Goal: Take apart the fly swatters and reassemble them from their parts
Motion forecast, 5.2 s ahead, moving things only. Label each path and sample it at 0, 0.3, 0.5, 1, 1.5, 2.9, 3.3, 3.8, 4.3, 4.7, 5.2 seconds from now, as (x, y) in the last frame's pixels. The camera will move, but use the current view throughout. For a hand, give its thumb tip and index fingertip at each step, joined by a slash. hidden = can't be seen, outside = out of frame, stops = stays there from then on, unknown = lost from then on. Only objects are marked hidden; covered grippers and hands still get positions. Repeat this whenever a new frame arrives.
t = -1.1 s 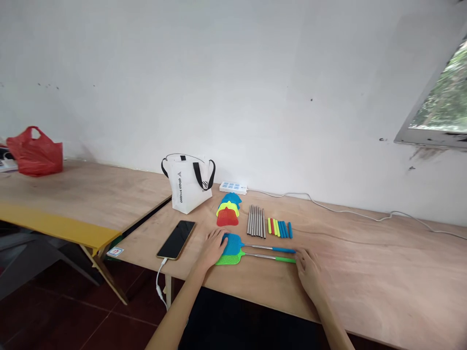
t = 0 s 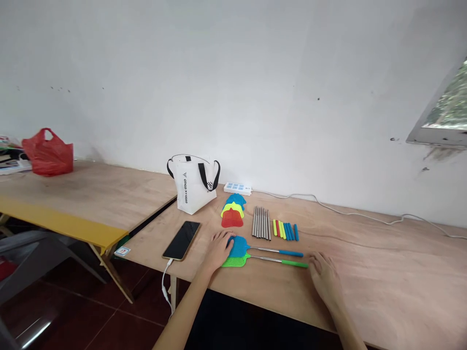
blue fly swatter: (260, 249) (260, 249) (260, 249) (260, 249) (260, 249) (261, 252) (261, 251) (266, 254) (270, 258) (277, 257) (266, 257)
left hand: (232, 239)/(236, 237) (232, 239)/(236, 237) (232, 240)/(236, 237) (232, 239)/(236, 238) (232, 239)/(236, 237) (235, 238)/(240, 239) (251, 248)/(253, 247) (258, 252)/(257, 256) (258, 255)/(253, 258) (256, 250)/(249, 254) (248, 250)/(242, 256)
right hand: (311, 263)/(305, 259) (298, 264)/(297, 253) (298, 265)/(297, 253) (298, 264)/(297, 252) (298, 264)/(297, 252) (301, 263)/(301, 263) (303, 260)/(300, 257) (287, 263)/(285, 256) (292, 267)/(291, 271) (316, 268)/(318, 272) (301, 268)/(303, 275)

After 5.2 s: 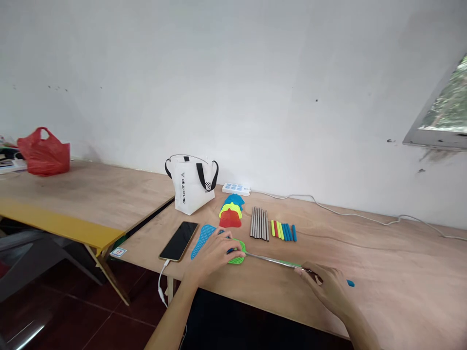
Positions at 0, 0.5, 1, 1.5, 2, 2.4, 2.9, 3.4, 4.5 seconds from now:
blue fly swatter: (264, 259) (269, 273) (273, 253) (271, 246) (270, 249) (269, 252) (267, 251) (266, 249) (262, 264)
left hand: (246, 252)/(241, 258) (271, 273)/(261, 275) (241, 247)/(234, 250) (236, 237)/(231, 242) (231, 238)/(226, 243) (229, 240)/(223, 243) (230, 240)/(224, 245) (229, 239)/(224, 244) (267, 264)/(257, 266)
right hand: (300, 270)/(302, 277) (273, 278)/(269, 276) (329, 267)/(324, 264) (338, 262)/(337, 260) (344, 268)/(348, 273) (343, 271)/(349, 280) (343, 268)/(346, 273) (338, 268)/(340, 271) (280, 272)/(284, 280)

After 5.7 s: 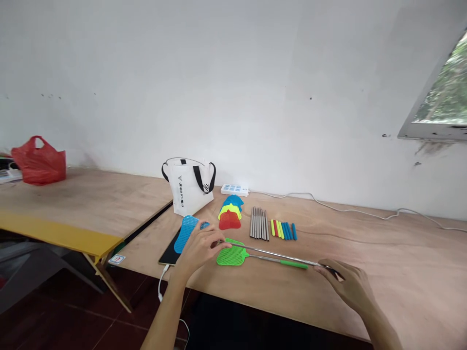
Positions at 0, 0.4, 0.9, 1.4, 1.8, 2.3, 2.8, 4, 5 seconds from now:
blue fly swatter: (259, 251) (243, 248) (264, 267) (260, 269) (260, 266) (271, 255) (264, 264) stops
left hand: (231, 242)/(223, 246) (217, 240)/(206, 244) (262, 258)/(252, 264) (265, 268)/(252, 273) (255, 259)/(244, 268) (235, 244)/(228, 252) (258, 257)/(248, 266) (265, 267)/(258, 267) (261, 269)/(256, 264)
right hand: (318, 267)/(318, 268) (304, 266)/(300, 269) (290, 273)/(286, 278) (274, 276)/(278, 291) (301, 277)/(306, 286) (341, 272)/(347, 278) (306, 274)/(312, 283) (275, 267)/(276, 273) (285, 258)/(283, 264)

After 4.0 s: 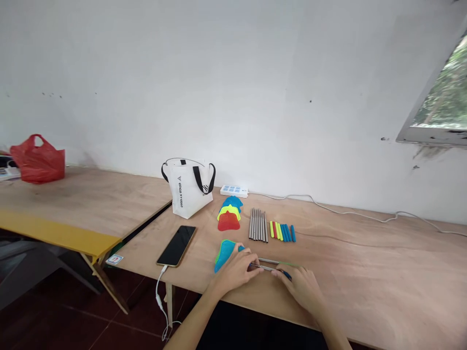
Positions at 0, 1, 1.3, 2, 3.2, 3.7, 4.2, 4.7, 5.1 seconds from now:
green fly swatter: (263, 260) (261, 257) (271, 242) (262, 258) (278, 250) (270, 232) (255, 248) (258, 252) (245, 247)
left hand: (264, 270)/(257, 269) (260, 271)/(255, 266) (259, 267)/(255, 264) (259, 257)/(255, 260) (238, 242)/(235, 238) (234, 230)/(241, 230) (250, 239)/(264, 245) (263, 247)/(274, 253) (229, 226)/(234, 240)
right hand: (274, 270)/(275, 275) (284, 260)/(283, 266) (293, 256)/(290, 256) (292, 263)/(288, 264) (343, 267)/(339, 264) (334, 261)/(331, 260) (292, 265)/(287, 265) (276, 267)/(272, 272) (284, 274)/(280, 277)

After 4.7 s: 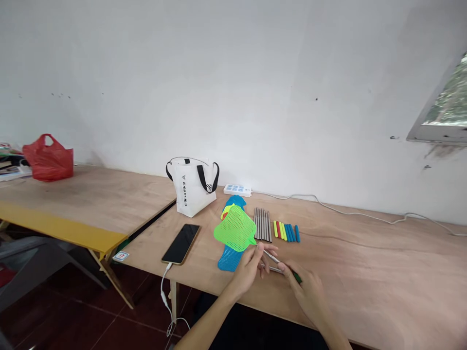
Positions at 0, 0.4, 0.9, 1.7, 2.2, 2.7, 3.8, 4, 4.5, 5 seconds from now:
green fly swatter: (264, 252) (249, 246) (251, 240) (262, 258) (263, 258) (255, 255) (261, 263) (262, 268) (261, 270) (261, 262)
left hand: (267, 246)/(278, 253) (233, 224)/(238, 239) (226, 221)/(234, 232) (267, 253)/(271, 265) (267, 253)/(271, 264) (248, 239)/(254, 253) (277, 270)/(270, 292) (260, 264)/(254, 280) (191, 237)/(175, 230) (194, 236)/(185, 224)
right hand: (281, 267)/(276, 271) (288, 274)/(284, 277) (317, 265)/(318, 277) (274, 270)/(269, 273) (273, 272)/(271, 270) (281, 271)/(281, 274) (276, 268)/(275, 269) (272, 269)/(271, 268) (273, 274)/(266, 269) (278, 272)/(265, 261)

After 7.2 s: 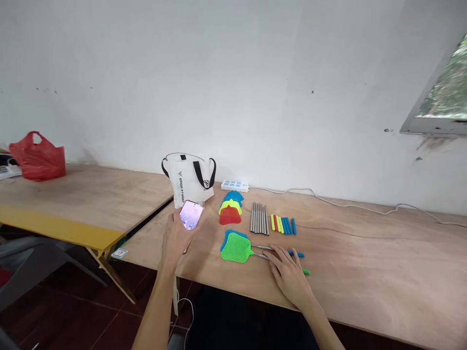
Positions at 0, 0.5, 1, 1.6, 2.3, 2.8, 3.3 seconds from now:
black smartphone: (188, 223) (187, 231) stops
left hand: (196, 223)/(183, 208) (194, 229)/(181, 217) (240, 246)/(237, 225) (231, 234)/(235, 226) (230, 236)/(233, 229) stops
right hand: (274, 263)/(263, 252) (274, 260)/(265, 252) (276, 261)/(267, 244) (304, 254)/(300, 243) (306, 253)/(305, 257) (308, 255)/(304, 252) (309, 257)/(302, 248)

